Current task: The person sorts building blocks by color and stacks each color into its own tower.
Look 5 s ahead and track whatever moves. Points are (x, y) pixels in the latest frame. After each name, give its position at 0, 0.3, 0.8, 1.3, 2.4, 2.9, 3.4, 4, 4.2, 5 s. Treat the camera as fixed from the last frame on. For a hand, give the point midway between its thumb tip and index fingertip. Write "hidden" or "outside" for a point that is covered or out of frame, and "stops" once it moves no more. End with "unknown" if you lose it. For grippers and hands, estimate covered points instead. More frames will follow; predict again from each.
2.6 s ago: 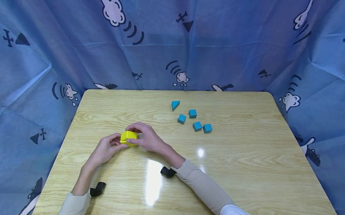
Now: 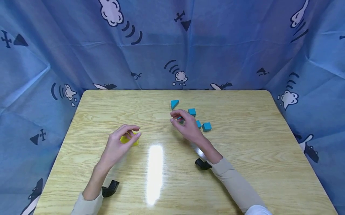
teal cube: (181, 119) (181, 119) (181, 118) (180, 119) (182, 127) (184, 135) (185, 139) stops
left hand: (146, 133) (154, 135) (166, 138) (173, 139) (178, 133) (183, 136) (188, 139) (191, 139) stops
right hand: (176, 117) (184, 114) (187, 114) (184, 117) (186, 127) (188, 135) (190, 139) (190, 139) (193, 137) (201, 124)

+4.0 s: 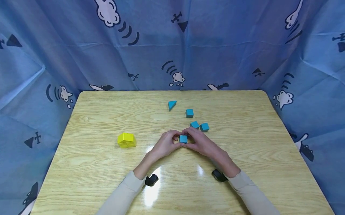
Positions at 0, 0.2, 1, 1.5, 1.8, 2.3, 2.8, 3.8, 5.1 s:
teal cube: (195, 125) (195, 125) (194, 126) (193, 129) (191, 128) (191, 135) (191, 139) stops
right hand: (188, 139) (191, 137) (199, 125) (197, 129) (196, 128) (197, 135) (196, 140) (199, 136) (207, 130)

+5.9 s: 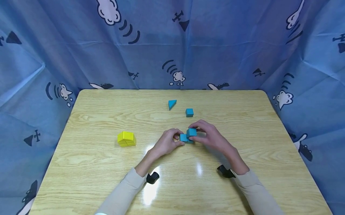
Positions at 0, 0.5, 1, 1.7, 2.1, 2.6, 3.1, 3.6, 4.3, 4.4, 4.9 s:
teal cube: (192, 133) (184, 135) stops
teal cube: (189, 112) (189, 112) (189, 112) (189, 112) (189, 112) (189, 112) (188, 112) (190, 116) (193, 123) (194, 124) (193, 132)
right hand: (195, 134) (188, 137) (188, 137) (188, 137) (193, 123) (197, 112) (195, 110) (195, 115) (198, 122) (198, 124) (198, 132)

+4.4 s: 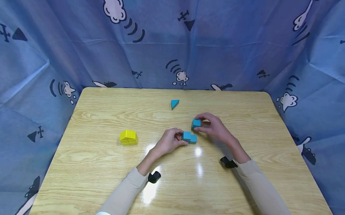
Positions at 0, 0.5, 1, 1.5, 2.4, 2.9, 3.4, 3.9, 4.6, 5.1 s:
teal cube: (196, 124) (196, 132) (195, 136) stops
teal triangular block: (174, 104) (174, 104) (174, 104) (174, 104) (174, 104) (174, 104) (174, 104) (174, 104) (176, 109) (180, 110)
right hand: (201, 124) (200, 132) (198, 138) (197, 138) (198, 113) (190, 106) (183, 102) (178, 102) (180, 109) (185, 110)

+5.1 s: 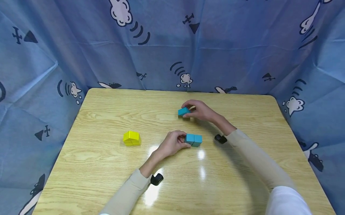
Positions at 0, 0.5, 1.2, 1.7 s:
teal triangular block: (183, 112) (191, 114) (195, 125) (195, 133)
right hand: (188, 112) (196, 115) (202, 125) (201, 134)

